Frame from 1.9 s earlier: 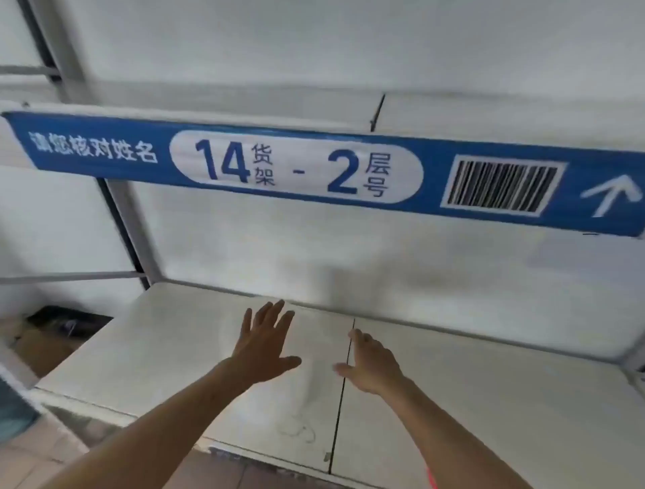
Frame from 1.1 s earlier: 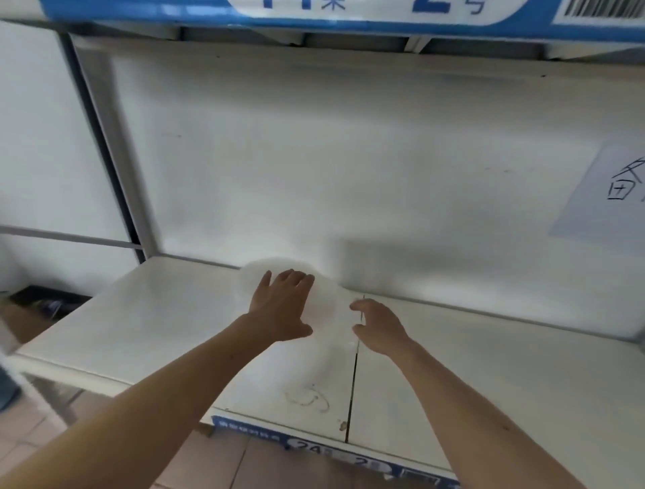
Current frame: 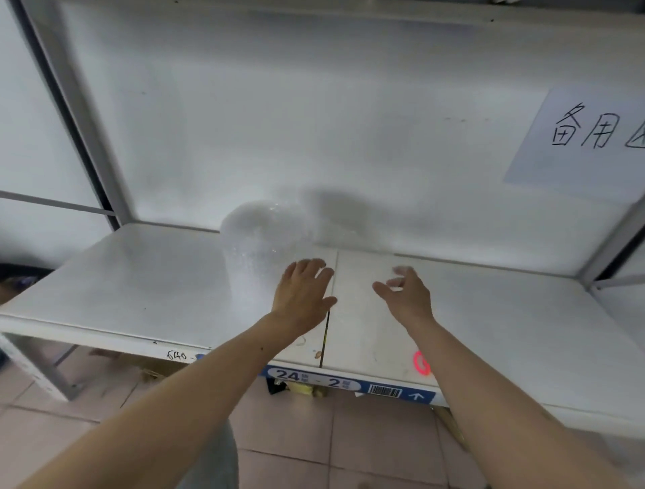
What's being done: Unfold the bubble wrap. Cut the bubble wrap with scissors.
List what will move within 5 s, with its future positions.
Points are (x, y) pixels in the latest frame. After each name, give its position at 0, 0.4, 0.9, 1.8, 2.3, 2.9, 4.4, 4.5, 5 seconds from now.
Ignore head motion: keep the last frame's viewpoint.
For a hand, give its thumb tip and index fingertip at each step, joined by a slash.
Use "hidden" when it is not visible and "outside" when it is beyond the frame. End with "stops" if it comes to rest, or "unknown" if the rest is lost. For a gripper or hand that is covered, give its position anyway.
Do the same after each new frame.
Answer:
pink scissors: (421, 359) (421, 359) (421, 359) (421, 359) (430, 341) (419, 333) (389, 306) (390, 303) (397, 301)
left hand: (336, 296)/(332, 266) (334, 294)/(329, 313) (348, 296)/(347, 304) (362, 292)/(363, 299) (379, 291)/(375, 296) (379, 288)/(371, 292) (375, 278)/(372, 284) (381, 284)/(367, 285) (384, 290)/(377, 291)
right hand: (375, 285)/(391, 273) (381, 277)/(374, 284) (391, 266)/(385, 275) (419, 336)/(431, 350) (414, 360)/(436, 366) (419, 346)/(436, 353) (372, 310)/(363, 333) (370, 310)/(363, 333) (375, 311)/(367, 331)

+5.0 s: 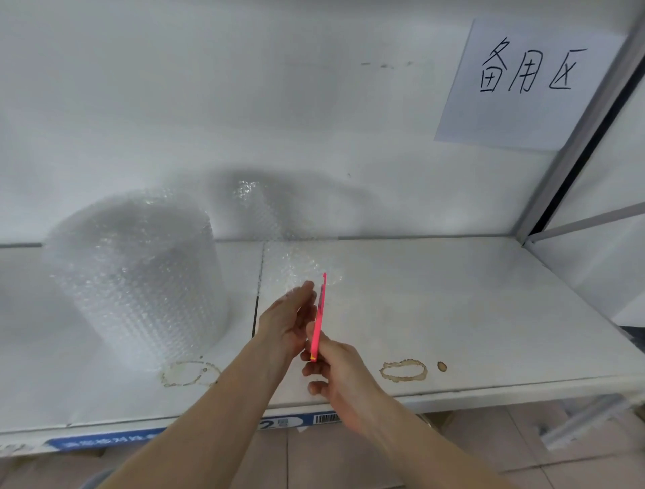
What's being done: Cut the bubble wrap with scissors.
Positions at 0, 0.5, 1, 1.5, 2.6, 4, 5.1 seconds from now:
pink scissors: (319, 321) (317, 322) (317, 324) (319, 323) (319, 317) (313, 306) (313, 295)
left hand: (317, 288)/(309, 291) (319, 284)/(311, 289) (316, 284)/(306, 290) (318, 285)/(308, 291) (315, 281)/(308, 293) (305, 273)/(302, 283) (306, 271)/(303, 279)
right hand: (304, 322)/(297, 351) (300, 328)/(295, 356) (300, 331)/(293, 355) (303, 327)/(300, 354) (304, 324)/(303, 351) (299, 315)/(298, 338) (298, 302)/(298, 323)

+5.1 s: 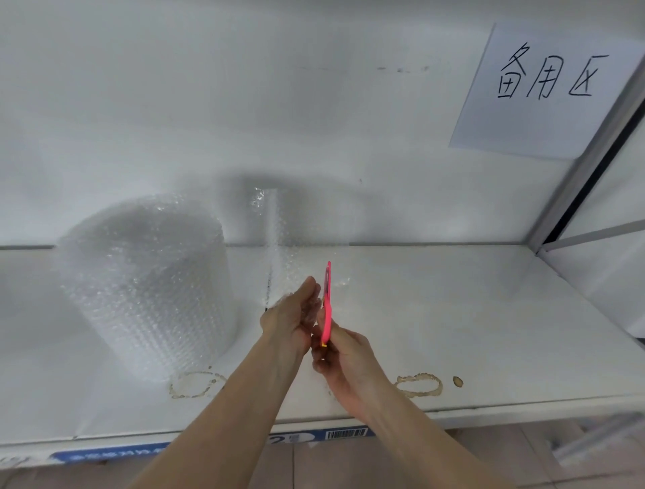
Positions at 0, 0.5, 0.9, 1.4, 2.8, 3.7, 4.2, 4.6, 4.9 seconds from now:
pink scissors: (328, 307) (325, 306) (323, 296) (324, 295) (325, 287) (328, 275) (332, 270) (338, 268) (340, 266)
right hand: (312, 314)/(311, 336) (312, 316)/(313, 336) (310, 304)/(312, 326) (312, 301)/(313, 324) (310, 293)/(309, 317) (314, 281)/(307, 293) (319, 273)/(314, 290) (327, 269)/(322, 288) (330, 266)/(324, 284)

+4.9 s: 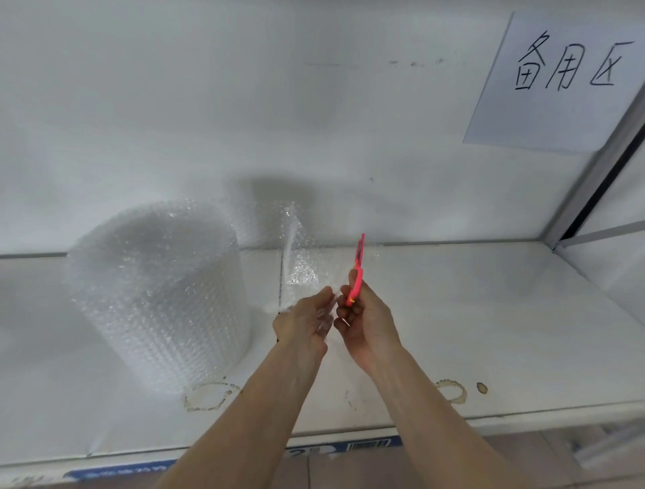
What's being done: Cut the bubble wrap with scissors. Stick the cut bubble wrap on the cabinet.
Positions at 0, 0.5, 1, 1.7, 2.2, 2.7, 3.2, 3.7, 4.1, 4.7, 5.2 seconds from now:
pink scissors: (359, 271) (362, 267) (370, 268) (372, 277) (387, 278) (405, 330) (404, 353) (406, 359) stops
small piece of bubble wrap: hidden hidden hidden (346, 304) (353, 310) hidden hidden hidden (373, 337) (394, 330) (375, 325)
left hand: (336, 295)/(327, 297) (336, 297)/(326, 298) (336, 293)/(318, 295) (319, 283)/(321, 292) (309, 289)/(304, 291) (356, 330)/(326, 300) (341, 331)/(339, 318) (343, 326)/(348, 328) (367, 323)/(352, 320) (390, 352)/(379, 335) (374, 337)/(370, 306)
right hand: (348, 272)/(342, 290) (351, 268)/(345, 287) (356, 270)/(351, 285) (344, 291)/(363, 291) (368, 289)/(377, 297) (399, 342)/(421, 356) (409, 363)/(416, 366) (395, 354)/(399, 348) (392, 347)/(394, 340) (398, 310)/(395, 318) (406, 314)/(397, 302)

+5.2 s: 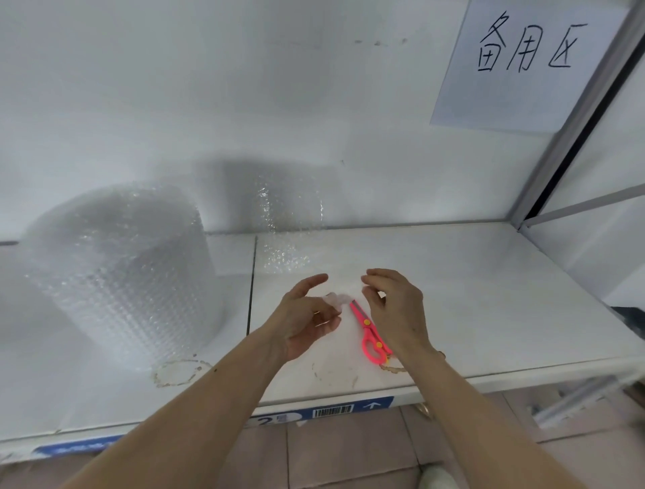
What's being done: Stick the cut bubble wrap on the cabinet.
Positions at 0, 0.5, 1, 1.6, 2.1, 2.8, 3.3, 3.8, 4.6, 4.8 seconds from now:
small piece of bubble wrap: (340, 300) (352, 303) (348, 299) (357, 304) (359, 300) (447, 270) (479, 234) (478, 228) hidden hidden
left hand: (337, 311)/(335, 282) (350, 294)/(342, 295) (340, 298)/(339, 301) (346, 301)/(341, 305) (347, 292)/(342, 293) (436, 257)/(424, 262) (463, 231)/(461, 233) (464, 225)/(462, 218) (462, 216)/(458, 218) (451, 217)/(443, 221)
right hand: (369, 289)/(362, 278) (370, 289)/(367, 281) (375, 296)/(370, 283) (369, 287)/(370, 287) (372, 288)/(374, 290) (462, 264)/(463, 264) (494, 232)/(500, 229) (495, 228)/(493, 222) (508, 225)/(503, 220) (504, 230)/(498, 224)

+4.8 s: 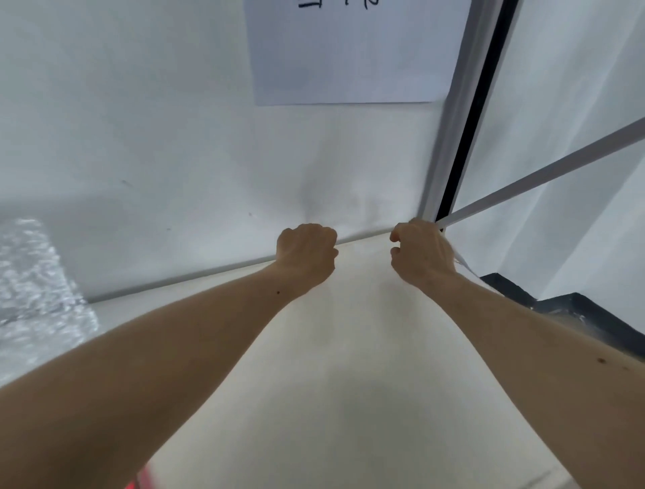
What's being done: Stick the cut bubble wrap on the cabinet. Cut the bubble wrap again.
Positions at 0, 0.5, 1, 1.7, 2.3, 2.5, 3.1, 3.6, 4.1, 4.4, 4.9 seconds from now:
pink scissors: (134, 483) (134, 483) (134, 483) (134, 483) outside outside outside outside outside outside outside
left hand: (329, 240)/(322, 246) (193, 371)/(183, 365) (35, 423)/(42, 423) outside outside outside/(6, 435) outside outside outside (9, 444)/outside (4, 431)/outside
right hand: (405, 245)/(397, 237) (248, 328)/(245, 302) (68, 377)/(126, 324) (4, 416)/(49, 394) outside outside outside outside outside outside outside

